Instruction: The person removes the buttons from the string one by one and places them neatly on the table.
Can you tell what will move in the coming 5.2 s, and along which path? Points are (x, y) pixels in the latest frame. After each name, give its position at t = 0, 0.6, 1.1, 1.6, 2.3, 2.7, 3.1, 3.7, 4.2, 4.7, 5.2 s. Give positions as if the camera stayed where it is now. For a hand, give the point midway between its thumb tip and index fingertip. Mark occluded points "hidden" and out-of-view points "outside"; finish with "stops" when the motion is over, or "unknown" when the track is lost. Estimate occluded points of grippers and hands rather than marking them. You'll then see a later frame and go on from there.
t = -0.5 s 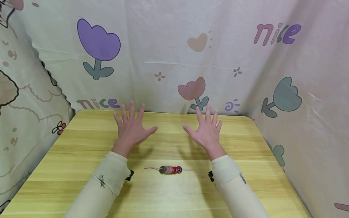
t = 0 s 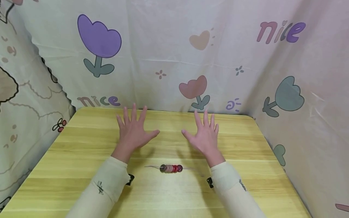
dark brown button: (162, 168) (162, 168) (162, 168) (162, 168) (164, 166) (164, 167) (164, 165) (168, 159) stops
left hand: (148, 119) (152, 135) (155, 151) (156, 163) (155, 168) (156, 168) (157, 166) (160, 162) (162, 162) (167, 163) (167, 163)
right hand: (185, 121) (178, 139) (171, 150) (168, 161) (163, 171) (164, 171) (163, 169) (167, 163) stops

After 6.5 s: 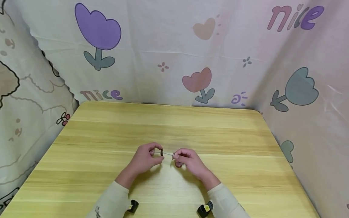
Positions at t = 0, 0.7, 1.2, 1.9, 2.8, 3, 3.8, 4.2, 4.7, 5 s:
dark brown button: (162, 153) (157, 151) (150, 150) (143, 154) (145, 156) (146, 156) hidden hidden hidden (144, 155)
left hand: (159, 156) (154, 154) (147, 154) (140, 157) (142, 159) (141, 159) (152, 152) (159, 150) (166, 155) (168, 157)

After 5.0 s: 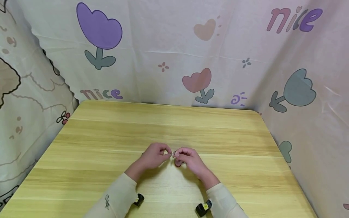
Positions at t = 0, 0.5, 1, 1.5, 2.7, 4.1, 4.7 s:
pale pink button: (174, 154) (173, 154) (173, 154) (173, 155) (171, 155) (163, 152) (158, 151)
left hand: (168, 157) (165, 156) (164, 155) (165, 154) (169, 158) (159, 157) (155, 155)

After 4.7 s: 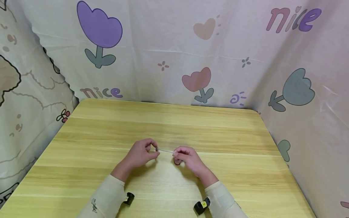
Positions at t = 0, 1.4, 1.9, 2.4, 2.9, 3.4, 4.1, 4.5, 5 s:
pale pink button: (158, 150) (138, 151) (135, 153) stops
left hand: (154, 153) (135, 154) (132, 156) (130, 155) (129, 154) (131, 152) (148, 150) (158, 154) (164, 155)

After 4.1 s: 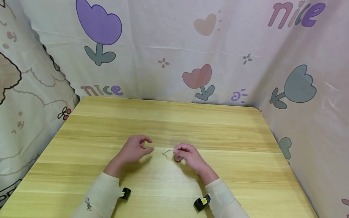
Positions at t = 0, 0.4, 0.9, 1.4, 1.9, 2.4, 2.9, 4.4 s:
left hand: (148, 148) (158, 152) (165, 153) (160, 148) (157, 145) (154, 144) (144, 141) (143, 137)

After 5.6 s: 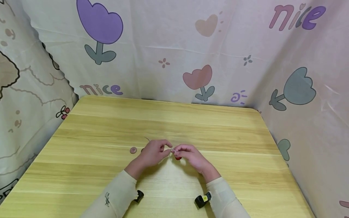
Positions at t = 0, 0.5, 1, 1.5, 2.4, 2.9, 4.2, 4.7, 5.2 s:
grayish pink button: hidden hidden hidden hidden (173, 150) (173, 150) (173, 151) (171, 151) (165, 149)
left hand: (169, 151) (165, 149) (164, 146) (164, 146) (166, 148) (162, 148) (170, 153) (169, 154) (163, 151)

